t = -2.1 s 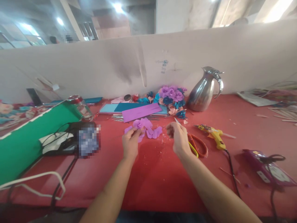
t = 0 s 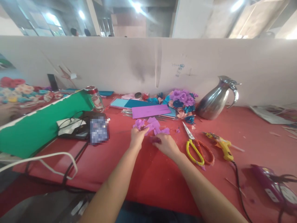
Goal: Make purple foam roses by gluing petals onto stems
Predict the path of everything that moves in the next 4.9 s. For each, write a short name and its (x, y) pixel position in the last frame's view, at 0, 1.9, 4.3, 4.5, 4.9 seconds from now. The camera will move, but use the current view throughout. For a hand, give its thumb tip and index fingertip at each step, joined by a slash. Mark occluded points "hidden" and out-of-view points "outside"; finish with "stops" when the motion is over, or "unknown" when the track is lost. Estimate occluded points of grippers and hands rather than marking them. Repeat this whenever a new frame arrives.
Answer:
purple foam rose on a stem: (140, 125) (138, 125) (149, 128) stops
yellow hot glue gun: (222, 144) (222, 144) (214, 141) (186, 143) (172, 146)
left hand: (150, 128)/(147, 126) (140, 127)/(140, 130) (156, 136)/(153, 136) unknown
right hand: (155, 142)/(153, 140) (147, 138)/(148, 132) (204, 147)/(204, 142) (180, 149)/(181, 152) (167, 152)/(173, 159)

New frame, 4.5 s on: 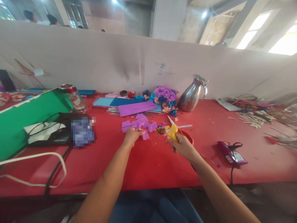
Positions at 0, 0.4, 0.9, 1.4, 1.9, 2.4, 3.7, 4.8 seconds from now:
purple foam rose on a stem: (137, 124) (137, 125) (138, 126) (138, 126) (138, 126) (141, 121) (145, 117) (149, 119)
yellow hot glue gun: (171, 131) (160, 136) (159, 136) (162, 135) (165, 135) (195, 121) (197, 123) (197, 123)
purple foam petal: (146, 136) (146, 136) (146, 136) (146, 136) (146, 136) (146, 136) (161, 118) (165, 117)
right hand: (167, 138)/(168, 140) (156, 143)/(162, 148) (156, 144)/(162, 148) (159, 143)/(165, 148) (160, 142)/(166, 147) (191, 120)/(192, 125) (157, 120)/(157, 123) (158, 120)/(157, 123)

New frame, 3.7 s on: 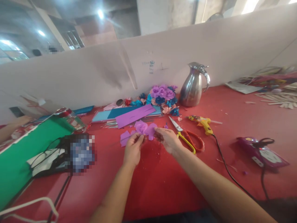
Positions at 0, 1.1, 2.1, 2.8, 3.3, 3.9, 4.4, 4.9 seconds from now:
purple foam rose on a stem: (141, 128) (144, 130) (145, 129) stops
right hand: (154, 128)/(155, 132) (153, 130)/(154, 133) (152, 134)/(153, 135) (151, 135)/(153, 135) (152, 135)/(152, 135) (151, 137)/(150, 136) (149, 138)/(149, 136) (148, 135)/(149, 134)

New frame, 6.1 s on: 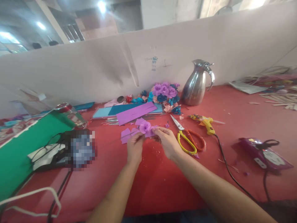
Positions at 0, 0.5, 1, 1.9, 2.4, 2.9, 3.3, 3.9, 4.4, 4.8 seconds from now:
purple foam petal: (150, 132) (151, 132) (152, 130) (154, 132) (148, 129) (145, 128) (146, 129) (150, 130) stops
right hand: (152, 129)/(152, 133) (153, 129)/(153, 132) (156, 131)/(153, 133) (154, 128)/(153, 133) (156, 128)/(151, 131) (150, 134)/(148, 133) (150, 133)/(149, 132) (151, 132)/(151, 134) (150, 134)/(147, 137) (149, 136)/(147, 138)

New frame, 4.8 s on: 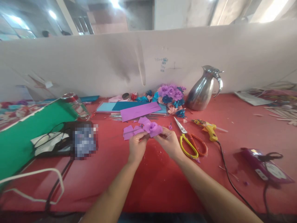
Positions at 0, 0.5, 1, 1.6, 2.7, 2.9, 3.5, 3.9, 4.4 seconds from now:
purple foam rose on a stem: (153, 129) (153, 129) (153, 130) (153, 130) (151, 126) (152, 127) (151, 128) (151, 127) (146, 124)
purple foam petal: (156, 131) (156, 131) (156, 132) (156, 132) (154, 128) (155, 129) (154, 129) (154, 129) (149, 125)
left hand: (150, 134)/(152, 131) (150, 135)/(152, 131) (149, 135)/(152, 133) (150, 135)/(153, 134) (150, 134)/(151, 130) (150, 134)/(151, 130) (150, 135)/(151, 131) (149, 135)/(150, 132) (145, 134)/(146, 131)
right hand: (153, 134)/(151, 137) (153, 135)/(151, 135) (154, 135)/(151, 137) (153, 136)/(153, 138) (155, 137)/(154, 137) (155, 137)/(154, 137) (153, 138)/(150, 139) (153, 138)/(148, 138) (150, 145)/(141, 139)

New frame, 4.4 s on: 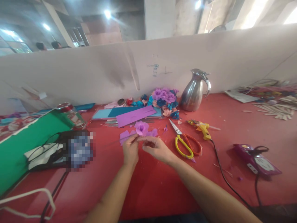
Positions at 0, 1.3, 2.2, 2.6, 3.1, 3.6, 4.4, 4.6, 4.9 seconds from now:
purple foam rose on a stem: (142, 128) (120, 128) (121, 136) (122, 135) (132, 136) (139, 138) (142, 137) stops
yellow hot glue gun: (202, 128) (202, 128) (202, 128) (202, 128) (200, 128) (202, 128) (169, 148) (166, 150) (165, 149)
purple foam petal: (144, 129) (122, 129) (123, 137) (125, 136) (134, 138) (141, 139) (144, 138) stops
purple foam petal: hidden (139, 132) (136, 135) (144, 154) stops
left hand: (140, 139)/(142, 135) (124, 133)/(123, 133) (139, 135)/(137, 134) (140, 136)/(138, 135) (148, 144)/(146, 144) (149, 146)/(147, 145) (149, 148)/(146, 147) (148, 148)/(146, 146) (148, 151)/(146, 147)
right hand: (145, 149)/(136, 144) (143, 137)/(141, 137) (141, 137)/(141, 136) (160, 131)/(158, 129) (202, 130)/(204, 135) (198, 129)/(202, 134) (165, 155)/(176, 163) (163, 156)/(174, 162) (164, 155)/(172, 162)

